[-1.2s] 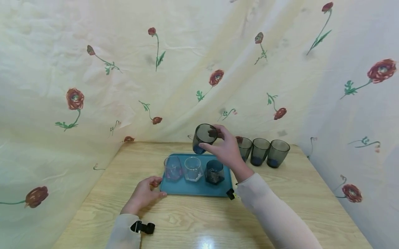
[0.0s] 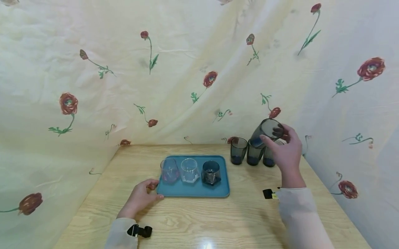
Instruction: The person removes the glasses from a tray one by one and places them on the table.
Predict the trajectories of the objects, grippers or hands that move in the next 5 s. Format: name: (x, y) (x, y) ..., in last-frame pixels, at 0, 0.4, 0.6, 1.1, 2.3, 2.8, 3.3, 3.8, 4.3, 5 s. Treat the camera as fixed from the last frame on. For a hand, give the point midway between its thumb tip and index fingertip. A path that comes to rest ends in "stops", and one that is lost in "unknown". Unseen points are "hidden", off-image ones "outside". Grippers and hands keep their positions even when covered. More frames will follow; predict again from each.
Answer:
tall smoky gray tumbler: (267, 133) (294, 131) (300, 132) (300, 143) (292, 154) stops
right hand: (276, 129) (304, 127) (311, 129) (311, 139) (304, 149) (304, 149) (308, 140) (291, 129) (246, 140) (219, 162)

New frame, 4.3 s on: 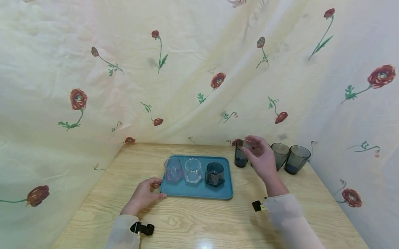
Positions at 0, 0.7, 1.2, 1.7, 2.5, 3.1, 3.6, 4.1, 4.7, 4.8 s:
short dark faceted glass: (214, 175) (214, 175) (215, 175) (215, 174) (220, 170) (238, 168) (242, 170) stops
right hand: (252, 143) (223, 164) (221, 169) (221, 171) (228, 167) (246, 164) (250, 166) stops

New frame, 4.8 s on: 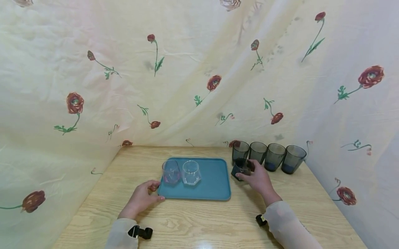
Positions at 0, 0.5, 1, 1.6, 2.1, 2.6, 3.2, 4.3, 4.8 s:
short clear faceted glass: (191, 173) (191, 173) (191, 173) (191, 173) (191, 173) (191, 173) (192, 172) (199, 169) (215, 166)
right hand: (249, 167) (251, 163) (242, 158) (224, 159) (211, 162) (198, 165) (195, 169) (203, 166) (219, 164)

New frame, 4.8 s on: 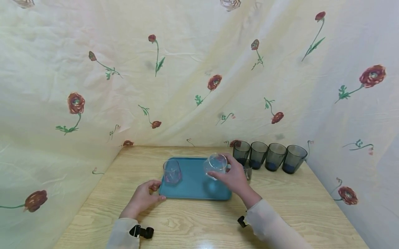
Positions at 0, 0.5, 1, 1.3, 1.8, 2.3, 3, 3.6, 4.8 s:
short clear faceted glass: (216, 166) (236, 163) (257, 157) (268, 157) (269, 164) (266, 171) (264, 173) stops
right hand: (219, 164) (240, 161) (262, 154) (272, 153) (274, 159) (272, 164) (269, 168) (269, 168) (257, 152)

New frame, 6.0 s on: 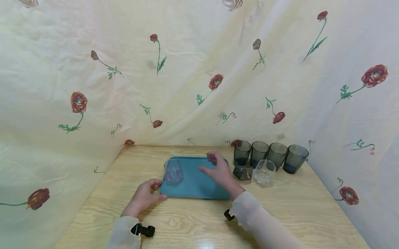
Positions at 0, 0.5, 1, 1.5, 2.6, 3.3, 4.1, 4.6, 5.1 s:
short pink faceted glass: (173, 171) (173, 171) (173, 171) (173, 171) (174, 170) (178, 170) (190, 164) (202, 163) (220, 160)
right hand: (209, 160) (197, 163) (188, 167) (180, 170) (179, 168) (183, 167) (195, 162) (206, 162) (226, 160)

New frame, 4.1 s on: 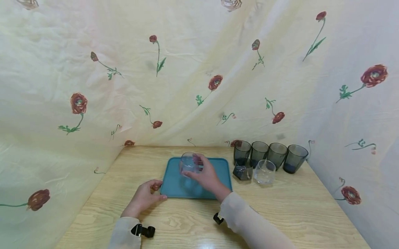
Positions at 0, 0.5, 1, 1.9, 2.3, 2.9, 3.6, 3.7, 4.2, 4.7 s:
short pink faceted glass: (190, 165) (202, 163) (219, 160) (262, 155) (282, 157) (305, 167) (295, 174) (293, 175) (290, 177) (289, 177)
right hand: (195, 162) (206, 162) (225, 160) (269, 153) (288, 156) (314, 161) (302, 169) (301, 170) (298, 172) (297, 174)

